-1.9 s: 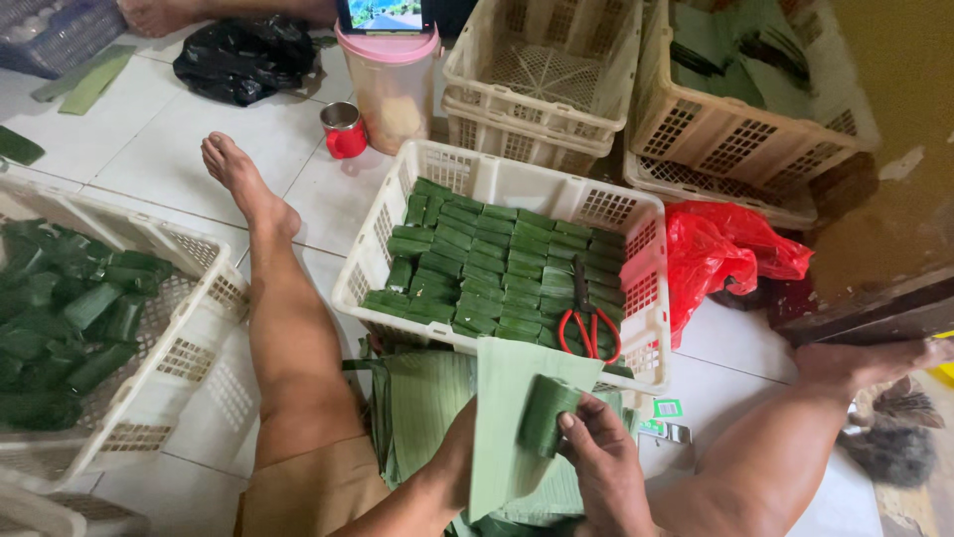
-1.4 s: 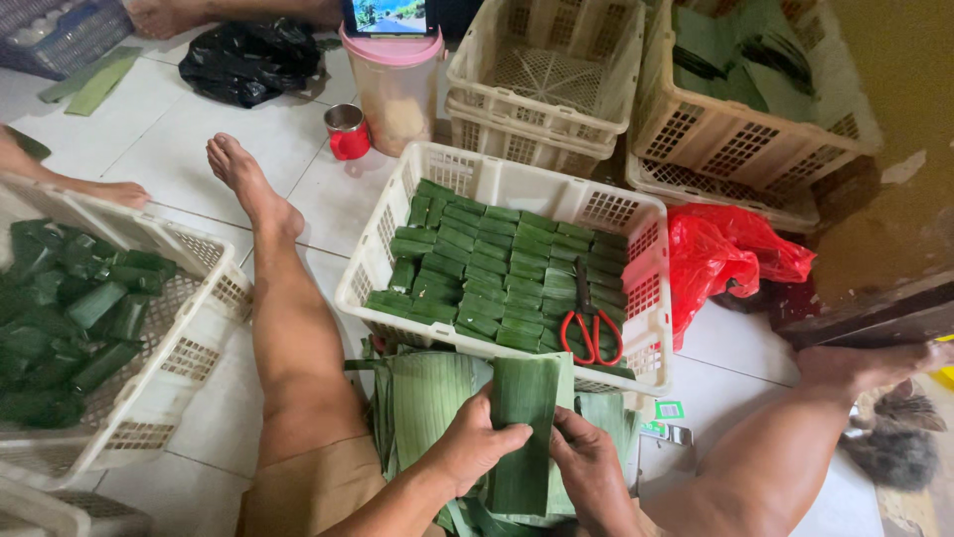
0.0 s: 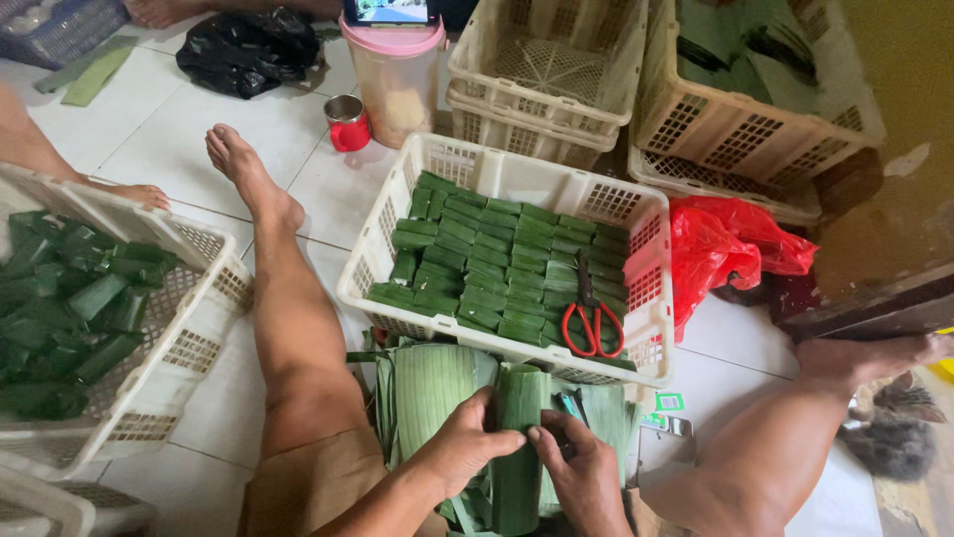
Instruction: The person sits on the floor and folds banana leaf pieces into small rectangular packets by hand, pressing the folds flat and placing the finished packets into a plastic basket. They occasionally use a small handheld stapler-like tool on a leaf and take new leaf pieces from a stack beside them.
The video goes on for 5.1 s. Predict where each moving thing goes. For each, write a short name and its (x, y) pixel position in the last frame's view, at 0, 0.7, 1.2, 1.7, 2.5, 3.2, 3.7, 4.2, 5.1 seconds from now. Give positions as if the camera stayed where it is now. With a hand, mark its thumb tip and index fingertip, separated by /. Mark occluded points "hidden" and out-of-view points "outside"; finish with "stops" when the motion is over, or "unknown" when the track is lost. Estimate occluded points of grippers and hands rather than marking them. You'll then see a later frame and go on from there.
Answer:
wide banana leaf wrapper: (517, 447) (520, 452) (518, 473) (517, 502) (522, 503) (515, 499) (483, 468) (469, 506) (479, 496)
teal stapler: (571, 407) (571, 407) (571, 407) (571, 407) (571, 407) (571, 407) (567, 408) (535, 490) (561, 454)
left hand: (518, 438)/(522, 398) (521, 459)/(530, 410) (527, 463)/(526, 429) (518, 455)/(518, 448) (512, 450)/(520, 452) (506, 434)/(531, 454) (486, 406)/(507, 428) (511, 444)/(508, 454) (506, 432)/(524, 453)
right hand: (541, 430)/(546, 416) (549, 445)/(548, 441) (536, 441)/(530, 432) (544, 451)/(541, 451) (546, 473)/(542, 463) (548, 446)/(539, 437) (567, 426)/(575, 393) (518, 510)/(521, 449) (536, 454)/(547, 414)

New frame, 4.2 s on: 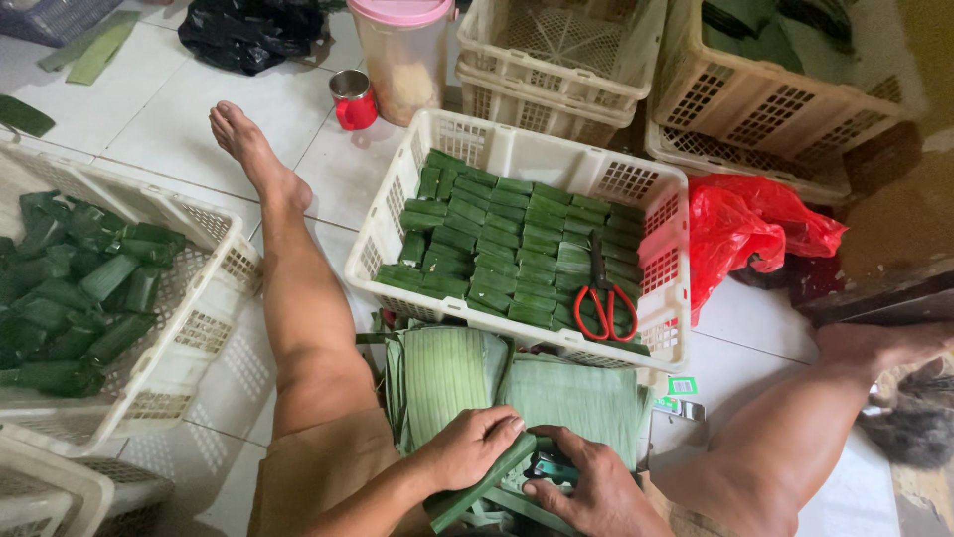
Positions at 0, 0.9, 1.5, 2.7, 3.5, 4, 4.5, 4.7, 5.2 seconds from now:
wide banana leaf wrapper: (481, 483) (491, 473) (526, 456) (517, 513) (511, 526) (492, 499) (484, 521) (483, 527) (504, 456)
teal stapler: (549, 470) (575, 435) (583, 489) (570, 501) (563, 489) (539, 531) (532, 510) (524, 507) (607, 464)
left hand: (523, 423)/(520, 433) (518, 411)/(536, 432) (532, 454)/(528, 403) (507, 468)/(511, 470) (524, 475)/(512, 473) (503, 452)/(511, 461) (510, 477)/(506, 481) (508, 484)/(504, 485) (500, 409)/(521, 419)
right hand: (530, 488)/(533, 428) (548, 433)/(560, 394) (552, 474)/(555, 458) (538, 491)/(534, 483) (531, 476)/(532, 472) (537, 488)/(532, 472) (511, 527)/(521, 468) (510, 523)/(521, 478) (615, 444)/(599, 408)

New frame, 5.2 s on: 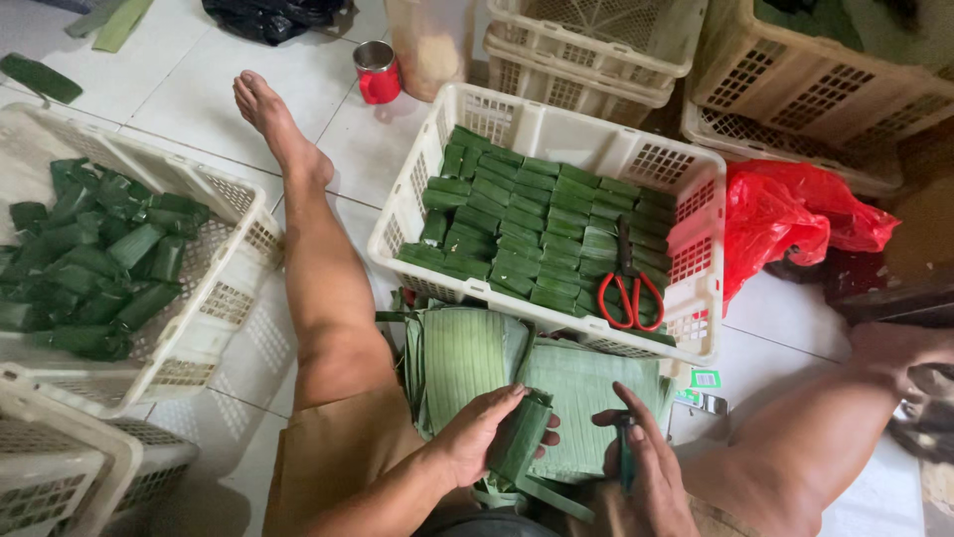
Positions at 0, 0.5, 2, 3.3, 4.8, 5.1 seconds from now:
wide banana leaf wrapper: (520, 436) (260, 270) hidden hidden hidden hidden
teal stapler: (625, 449) (534, 406) (578, 402) hidden hidden (597, 436)
narrow banana leaf strip: (467, 365) (467, 365) (503, 397) (504, 409) (530, 409) (558, 398)
small banana leaf packet: hidden hidden hidden (523, 266) (533, 391) hidden
left hand: (518, 390)/(538, 400) (207, 277)/(249, 258) (512, 403)/(518, 375) (489, 412)/(494, 401) (521, 369)/(524, 368) (524, 386)/(549, 392)
right hand: (633, 430)/(617, 393) (528, 400)/(524, 390) (567, 397)/(571, 390) (523, 275)/(528, 262) (575, 444)/(565, 423) (569, 415)/(586, 397)

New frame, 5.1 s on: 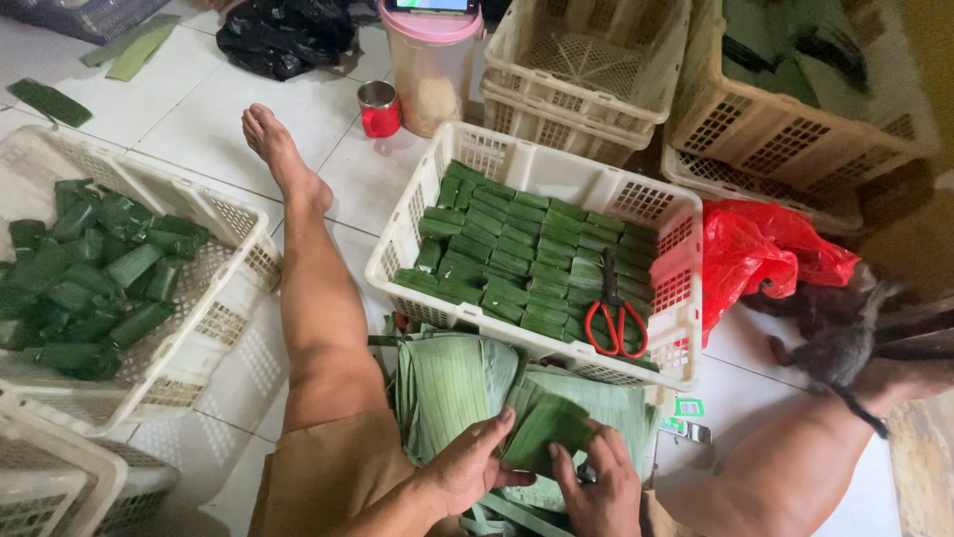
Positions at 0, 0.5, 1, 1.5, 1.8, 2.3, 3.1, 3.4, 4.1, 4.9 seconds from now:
teal stapler: (586, 473) (587, 468) (588, 463) (588, 460) (616, 490) (606, 494) (574, 495) (570, 456) (546, 462) (584, 455)
narrow banana leaf strip: (547, 433) (521, 429) (513, 463) (548, 454) (590, 441) (571, 445) (540, 434) hidden hidden hidden
wide banana leaf wrapper: (596, 418) (596, 418) (596, 418) (596, 418) (573, 440) (569, 432) hidden (539, 441) (536, 440) (542, 456)
left hand: (512, 420)/(538, 427) (506, 433)/(513, 435) (519, 463)/(524, 451) (517, 432)/(514, 451) (517, 442)/(510, 453) (507, 421)/(503, 415) (478, 414)/(511, 405) (526, 446)/(534, 421) (524, 448)/(532, 407) (524, 450)/(533, 409)
right hand: (558, 451)/(574, 433) (531, 479)/(528, 457) (535, 476)/(540, 458) (556, 460)/(564, 444) (601, 438)/(602, 436) (583, 447)/(585, 432) (564, 438)/(564, 416) (535, 449)/(537, 431) (506, 466)/(532, 424) (553, 445)/(552, 435)

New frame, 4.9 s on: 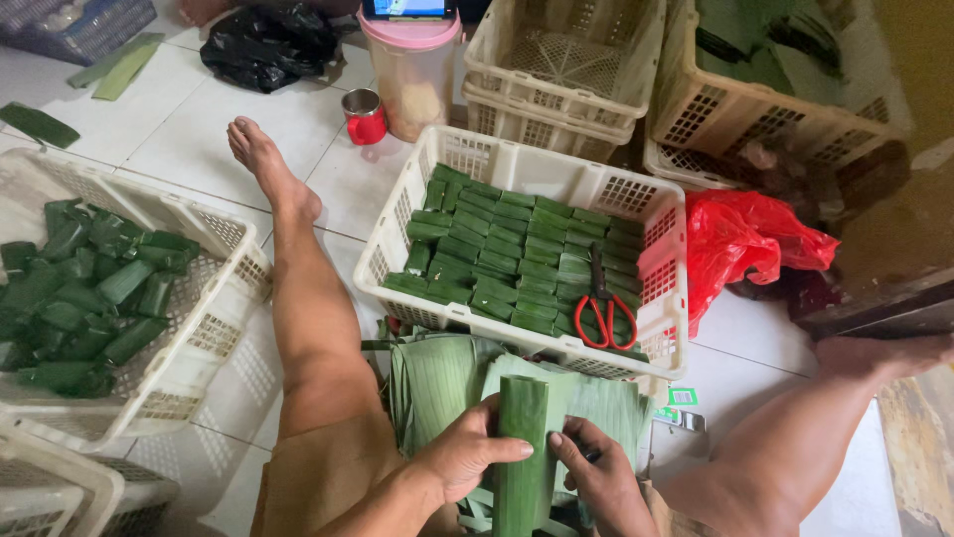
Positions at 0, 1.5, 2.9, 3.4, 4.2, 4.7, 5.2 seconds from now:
teal stapler: (586, 452) (576, 472) (591, 460) (557, 490) (534, 499) (600, 462) (587, 523)
wide banana leaf wrapper: (522, 452) (519, 488) (515, 481) (491, 498) (474, 522) (517, 438) (533, 498)
left hand: (525, 449)/(532, 408) (524, 445)/(525, 434) (516, 421)/(538, 442) (523, 441)/(525, 456) (519, 466)/(514, 473) (471, 385)/(525, 398) (539, 491)/(542, 449)
right hand: (554, 443)/(553, 434) (547, 455)/(543, 441) (565, 438)/(560, 439) (538, 494)/(545, 447) (519, 510)/(529, 478) (570, 462)/(582, 420) (570, 482)/(568, 464)

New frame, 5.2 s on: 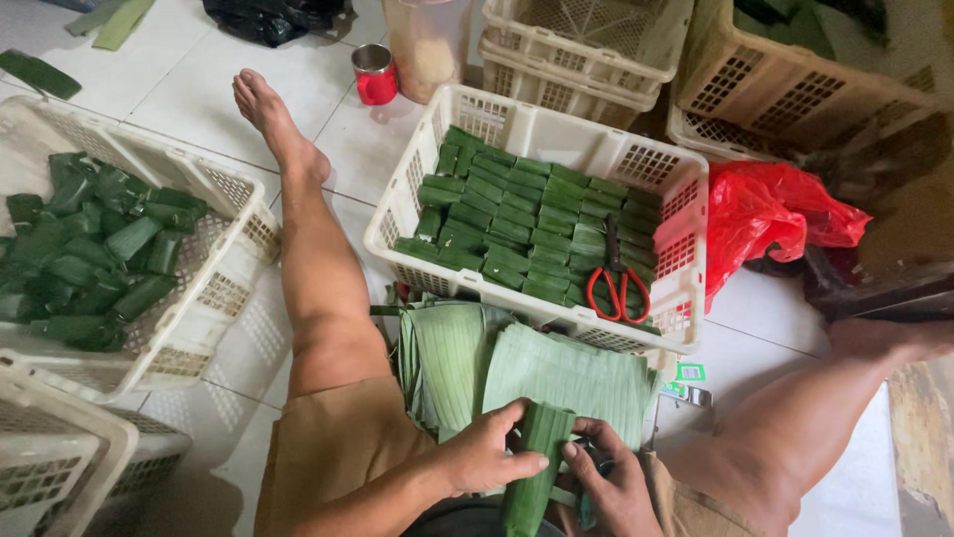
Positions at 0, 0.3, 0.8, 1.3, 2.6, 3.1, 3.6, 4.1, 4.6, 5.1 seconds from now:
teal stapler: (587, 492) (575, 494) hidden hidden (557, 475) (561, 499) (537, 484) (525, 493) (524, 486) (528, 498)
wide banana leaf wrapper: (535, 467) (521, 473) (516, 479) (505, 518) (511, 508) (509, 474) (487, 489) (486, 501) (482, 498) (478, 510)
left hand: (542, 460)/(546, 420) (525, 429)/(536, 421) (526, 429)/(534, 421) (511, 462)/(515, 455) (521, 461)/(509, 462) (518, 422)/(530, 438) (515, 441)/(515, 451) (517, 457)/(515, 456) (513, 458)/(510, 465) (509, 470)/(511, 481)
right hand: (572, 453)/(571, 436) (554, 439)/(549, 433) (545, 438)/(547, 438) (517, 480)/(527, 459) (532, 462)/(534, 456) (554, 444)/(547, 451) (516, 505)/(533, 438) (515, 506)/(529, 453) (508, 500)/(518, 464) (513, 516)/(527, 480)

